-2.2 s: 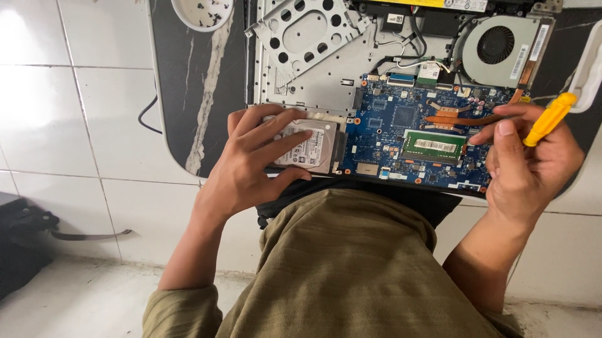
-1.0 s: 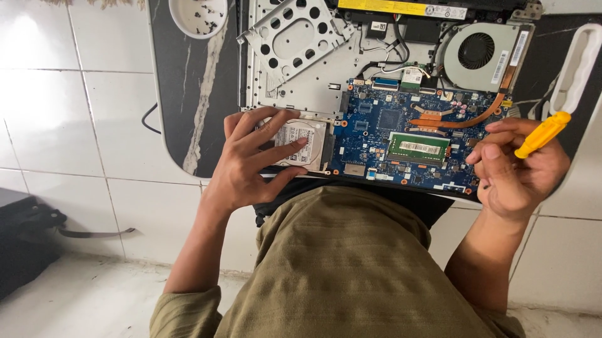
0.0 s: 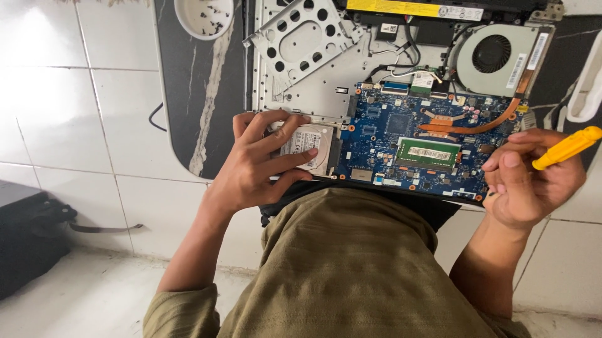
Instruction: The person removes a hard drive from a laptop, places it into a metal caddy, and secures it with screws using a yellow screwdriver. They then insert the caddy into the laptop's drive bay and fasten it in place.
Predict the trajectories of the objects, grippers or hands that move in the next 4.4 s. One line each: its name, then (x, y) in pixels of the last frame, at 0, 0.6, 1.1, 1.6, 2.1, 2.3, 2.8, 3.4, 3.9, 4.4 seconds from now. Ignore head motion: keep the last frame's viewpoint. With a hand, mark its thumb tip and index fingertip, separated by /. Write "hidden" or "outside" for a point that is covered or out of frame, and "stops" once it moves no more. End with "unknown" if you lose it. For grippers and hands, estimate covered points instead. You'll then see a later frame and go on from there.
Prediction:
2.5-inch hard drive: (302, 147) (304, 147) (305, 150) (307, 148) (306, 147) (305, 146) (305, 148) (305, 148) (269, 158) (296, 147)
yellow screwdriver: (546, 161) (548, 160) (556, 156) (555, 160) (554, 159) (553, 159) (554, 157) (555, 159) (560, 157) (563, 155)
left hand: (315, 172)/(314, 156) (317, 172)/(316, 157) (318, 174)/(314, 159) (319, 173)/(315, 160) (320, 172)/(317, 158) (320, 171)/(316, 155) (320, 172)/(315, 161) (320, 174)/(318, 151) (224, 155)/(279, 129) (313, 165)/(301, 116)
right hand: (509, 152)/(512, 138) (508, 153)/(514, 140) (515, 148)/(521, 135) (513, 152)/(518, 138) (514, 151)/(519, 139) (512, 151)/(517, 139) (515, 148)/(519, 136) (516, 150)/(520, 137) (520, 147)/(523, 134) (523, 145)/(526, 132)

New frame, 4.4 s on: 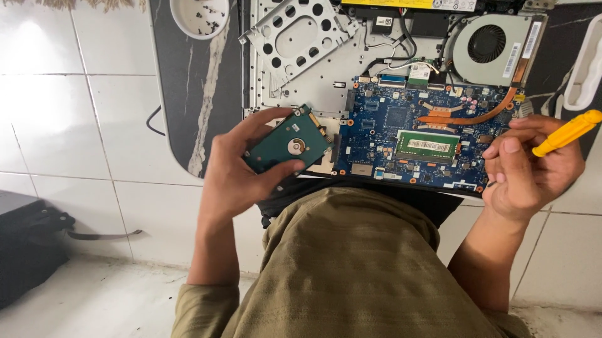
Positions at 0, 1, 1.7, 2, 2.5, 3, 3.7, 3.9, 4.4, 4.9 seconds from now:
left hand: (304, 163)/(291, 116) (295, 160)/(299, 128) (293, 164)/(302, 143) (294, 164)/(301, 144) (291, 162)/(301, 146) (295, 170)/(298, 147) (295, 176)/(297, 148) (294, 173)/(294, 139) (308, 161)/(293, 110) (305, 170)/(299, 114)

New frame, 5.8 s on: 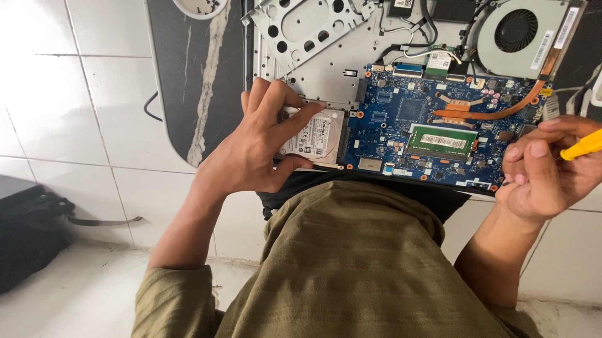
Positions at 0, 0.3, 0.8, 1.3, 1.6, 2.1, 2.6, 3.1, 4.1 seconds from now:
perforated metal drive caddy: (305, 21) (305, 21) (305, 21) (305, 21) (311, 27) (304, 68) (367, 139) (345, 149) (299, 134)
yellow screwdriver: (572, 152) (568, 152) (577, 142) (578, 141) (571, 146) (546, 153) (425, 127) (410, 151) (349, 138)
left hand: (315, 159)/(319, 105) (313, 159)/(321, 107) (318, 159)/(320, 102) (289, 89)/outside (318, 70)/outside (301, 137)/(241, 26) (316, 126)/(326, 127) (335, 141)/(331, 143) (283, 157)/(244, 93)
right hand: (534, 140)/(544, 128) (528, 141)/(540, 129) (537, 132)/(544, 118) (538, 131)/(539, 118) (532, 137)/(534, 125) (514, 142)/(509, 131) (410, 141)/(390, 110) (366, 201)/(383, 115) (324, 166)/(335, 103)

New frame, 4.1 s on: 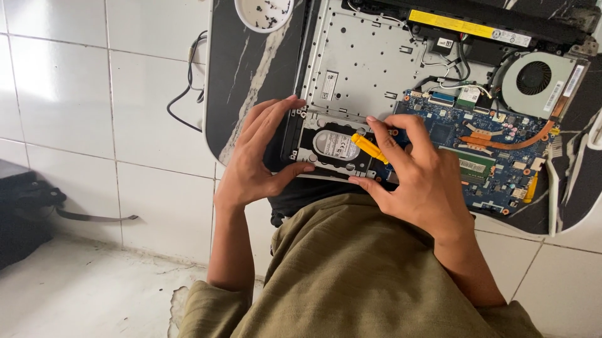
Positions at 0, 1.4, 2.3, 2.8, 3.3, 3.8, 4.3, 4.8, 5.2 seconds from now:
yellow screwdriver: (378, 155) (383, 153) (386, 152) (387, 151) (386, 152) (387, 152) (433, 149) (421, 152) (446, 154)
left hand: (316, 165)/(294, 101) (298, 158)/(302, 100) (317, 166)/(309, 102) (314, 163)/(304, 98) (315, 164)/(305, 101) (314, 164)/(303, 95) (314, 165)/(304, 97) (317, 173)/(309, 96) (322, 164)/(316, 106)
right hand: (349, 179)/(370, 121) (351, 181)/(373, 125) (351, 180)/(372, 126) (349, 182)/(372, 127) (350, 181)/(371, 126) (350, 180)/(371, 126) (382, 182)/(409, 111) (388, 164)/(402, 117) (413, 153)/(415, 128)

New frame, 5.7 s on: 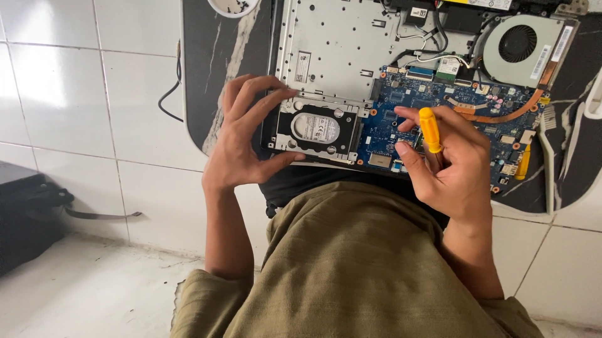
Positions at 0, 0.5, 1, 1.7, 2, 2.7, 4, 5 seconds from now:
2.5-inch hard drive: (315, 129) (315, 129) (315, 129) (330, 134) (325, 135) (327, 149) (347, 162) (365, 137)
perforated metal drive caddy: (316, 129) (323, 131) (377, 112) (403, 98) (402, 99) (418, 101) (349, 160) (366, 136)
yellow screwdriver: (433, 142) (411, 148) (436, 130) (447, 111) (444, 111) (459, 100) (381, 128) (420, 134)
left hand: (307, 159)/(296, 94) (307, 166)/(297, 98) (326, 167)/(306, 80) (350, 164)/(347, 107) (349, 166)/(343, 109) (327, 160)/(344, 145) (352, 155)/(331, 106) (344, 149)/(319, 112)
right hand: (399, 142)/(400, 124) (371, 165)/(382, 117) (389, 161)/(391, 104) (435, 128)/(404, 99) (431, 129)/(403, 103) (472, 110)/(409, 107) (405, 132)/(356, 157) (444, 142)/(388, 144)

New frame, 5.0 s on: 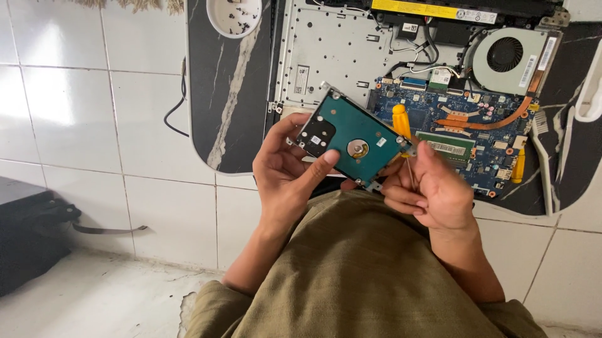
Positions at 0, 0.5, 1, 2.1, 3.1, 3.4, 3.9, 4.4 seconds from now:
2.5-inch hard drive: (351, 141) (334, 149) (313, 163) (310, 141) (317, 137) (317, 138) (319, 143) (349, 137)
perforated metal drive caddy: (354, 140) (335, 147) (313, 163) (310, 141) (317, 137) (317, 138) (319, 143) (349, 137)
yellow screwdriver: (404, 137) (380, 145) (363, 144) (391, 135) (410, 134) (405, 137) (403, 138) (413, 115)
left hand: (333, 153)/(308, 119) (313, 143)/(286, 130) (267, 147)/(272, 155) (287, 138)/(268, 111) (294, 129)/(278, 105) (295, 129)/(279, 102) (296, 132)/(281, 104) (331, 168)/(318, 135)
right hand: (427, 143)/(375, 147) (389, 164)/(350, 142) (336, 191)/(334, 128) (349, 175)/(376, 112) (382, 151)/(385, 117) (379, 151)/(382, 119) (380, 150)/(379, 119) (375, 138)/(388, 103)

